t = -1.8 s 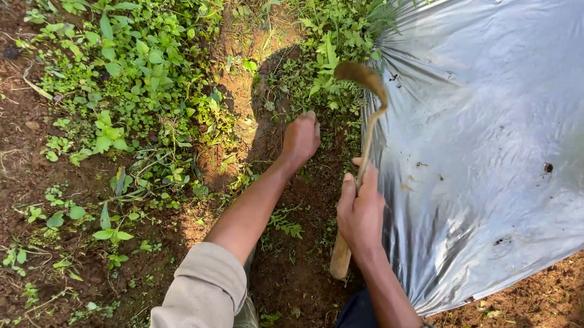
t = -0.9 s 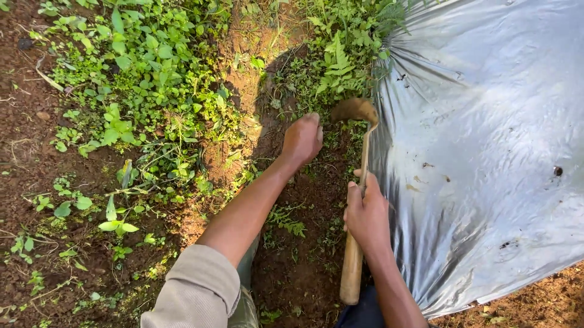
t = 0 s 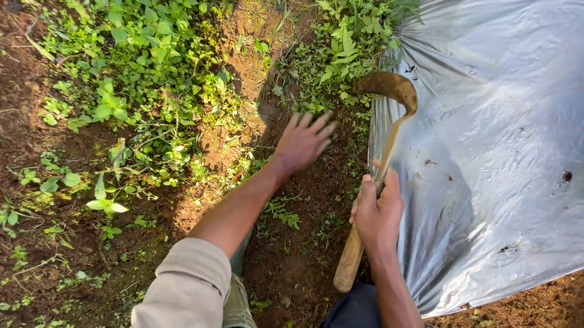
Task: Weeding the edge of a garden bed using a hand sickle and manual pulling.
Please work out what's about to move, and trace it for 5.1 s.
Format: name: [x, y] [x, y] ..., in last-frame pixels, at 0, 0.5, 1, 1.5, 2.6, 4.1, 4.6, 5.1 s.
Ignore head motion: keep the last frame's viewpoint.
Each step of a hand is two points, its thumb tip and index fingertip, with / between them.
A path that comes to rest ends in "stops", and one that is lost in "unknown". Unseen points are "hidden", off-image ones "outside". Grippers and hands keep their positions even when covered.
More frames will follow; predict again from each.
hand sickle with wooden handle: [384, 159] [383, 157] [380, 160] [381, 158] [358, 164] [352, 184] [351, 193] [363, 186]
left hand: [331, 142]/[335, 125] [321, 131]/[333, 123] [307, 119]/[302, 116] [325, 131]/[329, 106] [320, 122]/[315, 115] [305, 135]/[304, 137] [296, 149]/[291, 148] [318, 159]/[320, 138]
right hand: [371, 178]/[373, 163] [369, 176]/[370, 160] [366, 176]/[368, 160] [365, 177]/[367, 161] [349, 178]/[347, 170] [339, 197]/[338, 194] [339, 210]/[337, 204] [353, 202]/[351, 189]

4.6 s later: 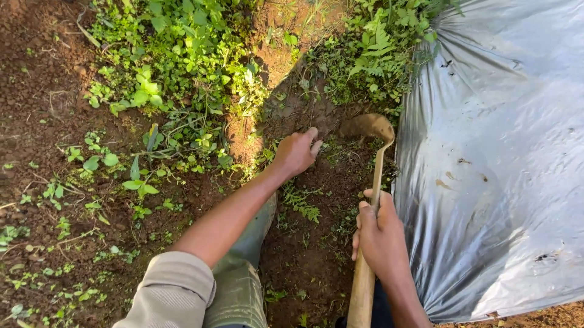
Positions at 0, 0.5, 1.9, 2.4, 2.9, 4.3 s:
hand sickle with wooden handle: [376, 187] [388, 180] [522, 152] [467, 132] [421, 119] [431, 119]
clump of fern-like weeds: [375, 53] [375, 53] [375, 53] [371, 30] [365, 46] [371, 41]
left hand: [319, 143]/[314, 142] [341, 153]/[344, 132] [434, 98]/[452, 62] [390, 73]/[380, 48] [362, 77]/[363, 67] [386, 93]/[386, 67]
right hand: [362, 203]/[360, 197] [377, 195]/[376, 183] [456, 166]/[476, 151] [417, 158]/[431, 140] [398, 138]/[409, 119] [403, 140]/[419, 120]

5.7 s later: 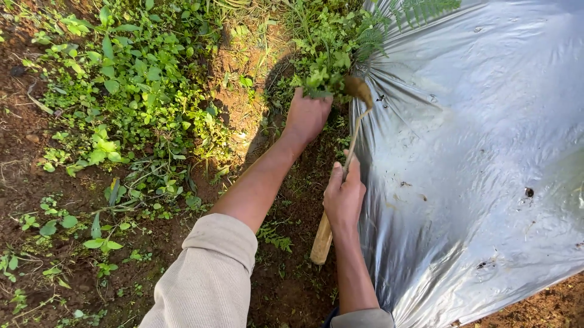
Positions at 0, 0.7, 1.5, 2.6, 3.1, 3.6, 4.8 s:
clump of fern-like weeds: [316, 86] [306, 90] [298, 97] [295, 103] [254, 206] hidden hidden
left hand: [317, 109]/[324, 102] [309, 114]/[317, 103] [307, 121]/[316, 110] [304, 124]/[314, 111] [317, 133]/[307, 112] [330, 116]/[318, 97] [300, 125]/[305, 115]
right hand: [342, 166]/[346, 151] [341, 168]/[344, 155] [336, 162]/[337, 151] [328, 169]/[327, 163] [330, 170]/[327, 165] stops

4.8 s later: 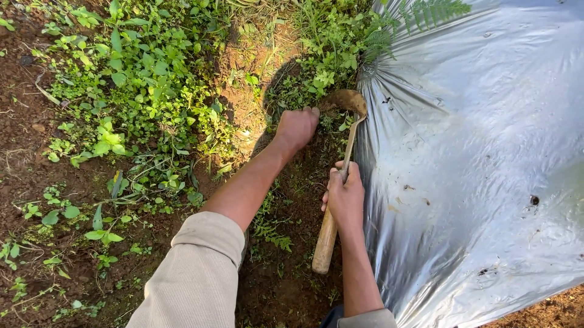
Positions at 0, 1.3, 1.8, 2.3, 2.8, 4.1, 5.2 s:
hand sickle with wooden handle: [348, 158] [348, 164] [360, 156] [359, 156] [347, 166] [350, 175] [352, 162]
left hand: [305, 124]/[310, 115] [305, 127]/[313, 116] [310, 129]/[316, 124] [314, 128]/[319, 126] [310, 131]/[321, 123] [313, 137]/[317, 136] [262, 183]/[261, 167]
right hand: [338, 171]/[333, 166] [336, 178]/[334, 178] [344, 171]/[342, 170] [341, 171]/[341, 169] [337, 178]/[335, 180] [341, 189]/[340, 192] [338, 176]/[336, 174]

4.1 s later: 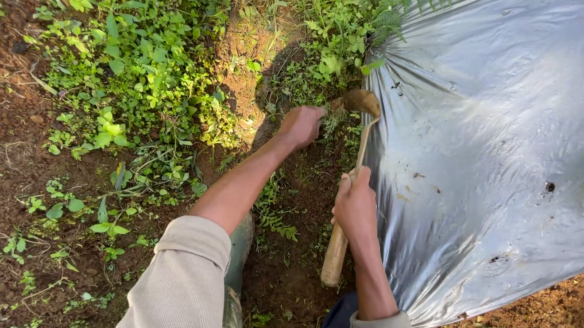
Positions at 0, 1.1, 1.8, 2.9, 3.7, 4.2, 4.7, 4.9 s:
hand sickle with wooden handle: [359, 162] [361, 148] [377, 142] [373, 142] [356, 170] [355, 171] [381, 155] [384, 151]
left hand: [319, 123]/[322, 122] [267, 171]/[266, 154] [343, 109]/[328, 98] [324, 113]/[316, 115] [321, 127]/[326, 119] [326, 127]/[327, 121] [359, 139]/[343, 120] [358, 129]/[348, 101]
right hand: [350, 176]/[349, 179] [346, 163]/[344, 161] [362, 155]/[358, 152] [356, 155]/[353, 152] [344, 186]/[346, 181] [343, 185]/[341, 183] [361, 177]/[362, 165] [361, 175]/[362, 165]

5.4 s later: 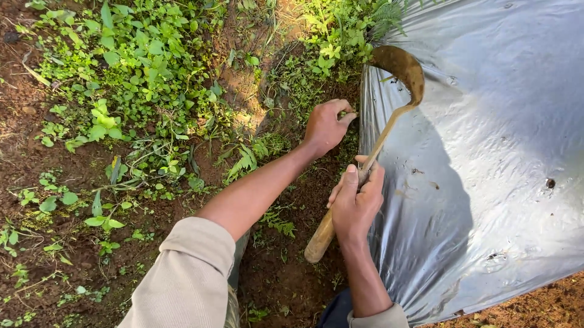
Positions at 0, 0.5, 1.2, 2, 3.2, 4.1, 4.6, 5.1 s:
hand sickle with wooden handle: [379, 146] [398, 149] [409, 148] [398, 148] [336, 179] [359, 156] [359, 152] [353, 145]
left hand: [354, 117]/[353, 116] [342, 151]/[343, 153] [339, 138]/[337, 137] [337, 158]/[332, 156] [314, 137]/[306, 105] [306, 123]/[304, 123] [295, 112]/[284, 101] [310, 108]/[315, 99]
right hand: [358, 167]/[357, 157] [373, 169]/[373, 159] [383, 170]/[382, 161] [375, 167]/[377, 159] [324, 193]/[320, 189] [344, 173]/[343, 166] [342, 171]/[343, 164] [339, 162]/[339, 154]

